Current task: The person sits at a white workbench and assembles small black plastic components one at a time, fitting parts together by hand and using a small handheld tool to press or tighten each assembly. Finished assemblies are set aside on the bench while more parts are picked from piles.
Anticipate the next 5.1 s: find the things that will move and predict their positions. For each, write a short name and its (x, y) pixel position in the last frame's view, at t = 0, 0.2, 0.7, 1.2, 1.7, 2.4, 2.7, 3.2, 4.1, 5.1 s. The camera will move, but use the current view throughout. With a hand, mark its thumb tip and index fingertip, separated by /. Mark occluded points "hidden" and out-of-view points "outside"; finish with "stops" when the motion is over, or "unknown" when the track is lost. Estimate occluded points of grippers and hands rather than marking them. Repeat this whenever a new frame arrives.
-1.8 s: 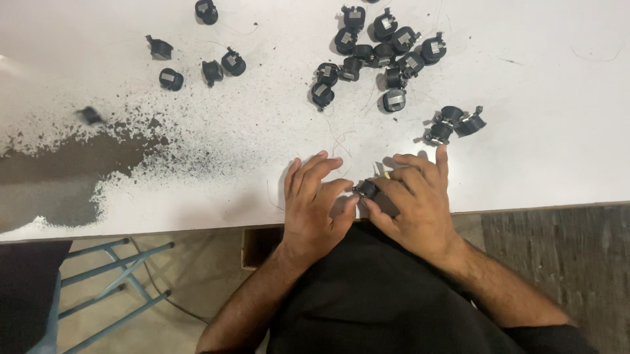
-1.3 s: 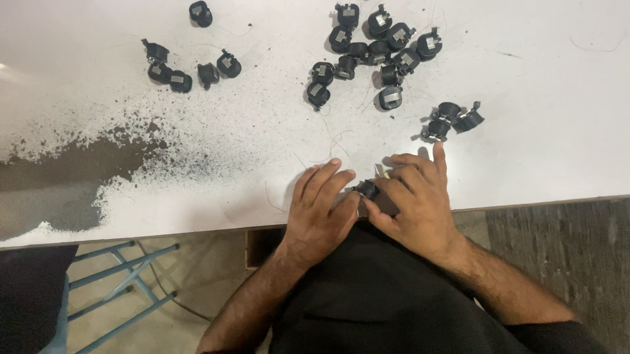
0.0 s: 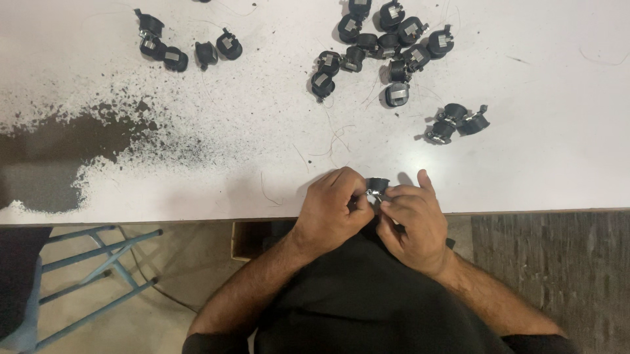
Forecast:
small blade tool: (382, 201) (388, 198) (387, 176) (386, 154) (402, 161) (397, 164) (394, 170) (403, 204) (384, 204) (405, 180)
black plastic spool: (377, 187) (387, 185) (443, 149) (509, 106) stops
black plastic spool: (397, 94) (397, 94) (392, 99) (376, 182) (382, 176) (376, 182) stops
left hand: (362, 198)/(356, 196) (373, 196)/(365, 191) (404, 105)/(385, 89) (359, 184)/(384, 167) (372, 203)/(377, 195) (374, 208)/(364, 191) (368, 204)/(365, 198) (369, 220)/(365, 207) (365, 193)/(361, 194) (362, 196)/(356, 172)
right hand: (381, 212)/(387, 209) (390, 207)/(392, 201) (466, 111)/(468, 95) (378, 193)/(384, 168) (387, 194)/(396, 171) (379, 200)/(386, 171) (373, 203)/(386, 180) (399, 210)/(408, 201) (380, 208)/(386, 206) (400, 195)/(397, 186)

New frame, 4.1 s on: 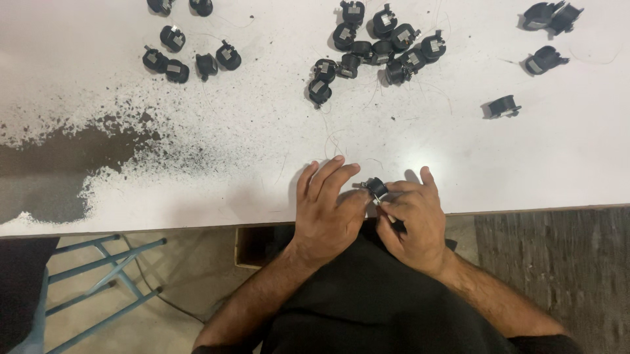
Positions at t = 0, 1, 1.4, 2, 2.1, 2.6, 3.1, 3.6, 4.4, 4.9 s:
small blade tool: (384, 206) (404, 182) (393, 174) (394, 177) (390, 174) (381, 207) (388, 202) (447, 141) (489, 136) (492, 133)
black plastic spool: (375, 189) (375, 187) (374, 189) (368, 194) (371, 192) (373, 196) (384, 191) (534, 23) stops
left hand: (365, 196)/(361, 197) (362, 199)/(355, 176) (353, 199)/(352, 193) (350, 202)/(345, 196) (353, 201)/(346, 199) (362, 207)/(354, 206) (372, 204)/(365, 198) (391, 128)/(380, 108) (466, 59)/(458, 34) (404, 91)/(376, 73)
right hand: (381, 210)/(387, 208) (399, 197)/(396, 189) (375, 203)/(385, 182) (375, 212)/(379, 188) (378, 213)/(384, 187) (381, 220)/(385, 213) (390, 213)/(394, 207) (443, 150)/(452, 140) (487, 159)/(479, 148) (473, 151)/(480, 146)

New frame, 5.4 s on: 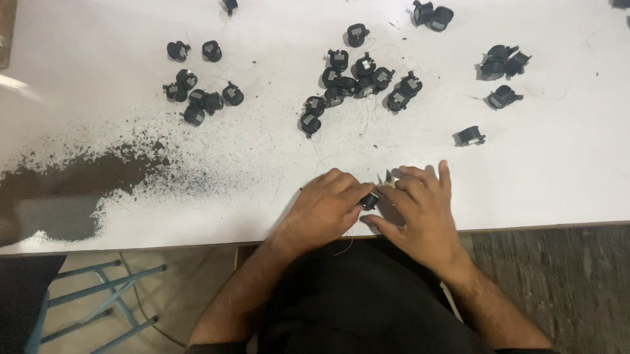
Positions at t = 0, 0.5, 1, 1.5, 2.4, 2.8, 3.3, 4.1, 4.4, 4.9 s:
small blade tool: (391, 178) (398, 185) (390, 224) (386, 228) (381, 223) (401, 202) (382, 187) (380, 192) (386, 186) (389, 228)
left hand: (359, 209)/(371, 184) (363, 236)/(356, 216) (370, 218)/(365, 209) (372, 221)/(368, 219) (362, 217)/(365, 209) (350, 218)/(345, 198) (351, 212)/(352, 206) (359, 216)/(357, 210) (354, 213)/(347, 211) (367, 219)/(359, 216)
right hand: (374, 223)/(383, 191) (377, 221)/(387, 196) (387, 227)/(391, 218) (382, 226)/(386, 223) (380, 230)/(380, 225) (394, 214)/(392, 210) (369, 220)/(377, 196) (370, 225)/(378, 204) (376, 222)/(382, 199) (386, 233)/(390, 227)

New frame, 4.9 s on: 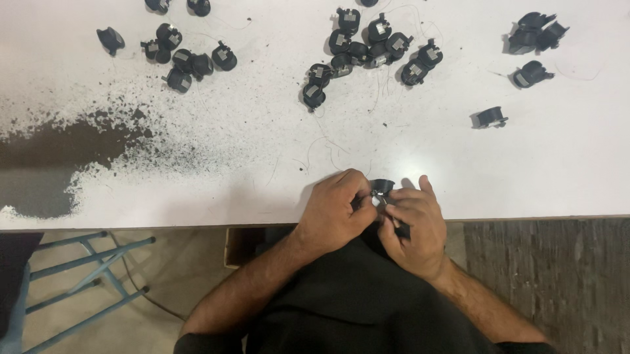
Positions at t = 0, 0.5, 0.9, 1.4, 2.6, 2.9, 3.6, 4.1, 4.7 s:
small blade tool: (390, 211) (392, 210) (415, 170) (477, 137) (389, 167) (396, 202) (386, 210) (378, 206) (386, 206)
black plastic spool: (381, 189) (384, 189) (397, 172) (565, 97) stops
black plastic spool: (412, 73) (412, 73) (412, 73) (410, 65) (377, 185) (374, 186) stops
left hand: (368, 201)/(360, 198) (369, 199)/(365, 196) (353, 186)/(352, 181) (423, 70)/(392, 69) (357, 204)/(360, 196) (365, 203)/(362, 191) (371, 203)/(369, 196) (360, 196)/(361, 190) (361, 193)/(365, 186)
right hand: (386, 215)/(392, 210) (390, 215)/(392, 207) (388, 195)/(412, 159) (466, 158)/(469, 151) (372, 200)/(385, 177) (390, 209)/(403, 200) (379, 210)/(387, 207) (379, 212)/(384, 212) (382, 206)/(380, 201)

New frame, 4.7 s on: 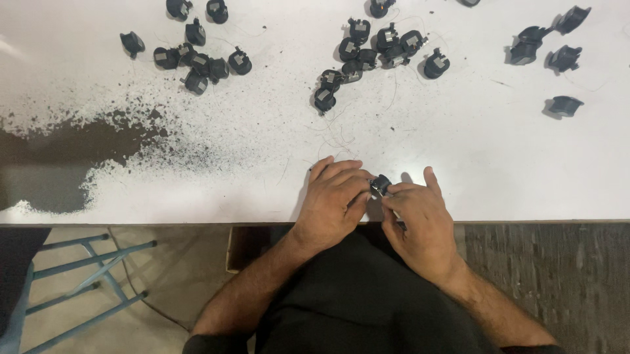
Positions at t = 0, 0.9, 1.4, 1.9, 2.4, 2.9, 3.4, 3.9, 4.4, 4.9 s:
small blade tool: (391, 209) (387, 175) (392, 178) (398, 174) (396, 198) (392, 204) (438, 161) (324, 156) (393, 165) (379, 166)
black plastic spool: (380, 185) (379, 188) (386, 188) (383, 188) (382, 189) (385, 189) (552, 87) stops
black plastic spool: (324, 99) (324, 99) (324, 99) (324, 99) (324, 99) (324, 99) (323, 98) (253, 136) (261, 166) (363, 184)
black plastic spool: (330, 80) (330, 80) (330, 80) (330, 80) (330, 80) (330, 80) (330, 80) (273, 124) (298, 124) (298, 124)
left hand: (366, 197)/(370, 190) (362, 201)/(364, 192) (364, 196)/(363, 188) (365, 199)/(357, 196) (367, 200)/(359, 199) (376, 201)/(366, 199) (335, 104)/(312, 92) (261, 143)/(256, 121) (273, 164)/(270, 161) (357, 201)/(357, 171)
right hand: (387, 210)/(386, 204) (375, 208)/(381, 183) (374, 208)/(384, 187) (381, 206)/(391, 183) (389, 211)/(392, 198) (391, 212)/(395, 206) (442, 176)/(442, 169) (328, 160)/(330, 149) (396, 179)/(395, 169) (369, 203)/(373, 176)

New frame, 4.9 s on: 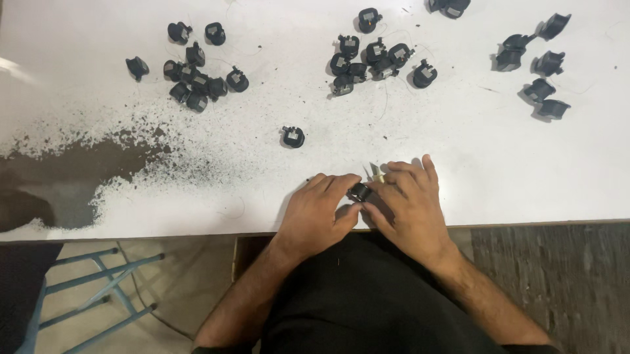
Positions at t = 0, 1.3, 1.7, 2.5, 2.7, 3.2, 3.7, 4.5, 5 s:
small blade tool: (376, 174) (383, 219) (382, 215) (395, 189) (375, 177) (379, 184) (383, 187) (382, 219) (384, 212)
black plastic spool: (358, 192) (371, 193) (367, 193) (365, 194) (361, 195) (363, 198) (365, 203) (372, 203) (379, 202)
left hand: (355, 208)/(354, 180) (367, 211)/(364, 206) (359, 204)/(357, 200) (353, 205)/(351, 188) (346, 202)/(346, 192) (349, 212)/(349, 202) (347, 209)/(344, 204) (361, 213)/(354, 211) (369, 218)/(360, 213)
right hand: (368, 210)/(370, 184) (377, 218)/(381, 211) (378, 220)/(383, 216) (388, 211)/(384, 197) (366, 211)/(371, 186) (364, 216)/(373, 194) (369, 218)/(375, 196) (377, 225)/(383, 215) (385, 220)/(387, 212)

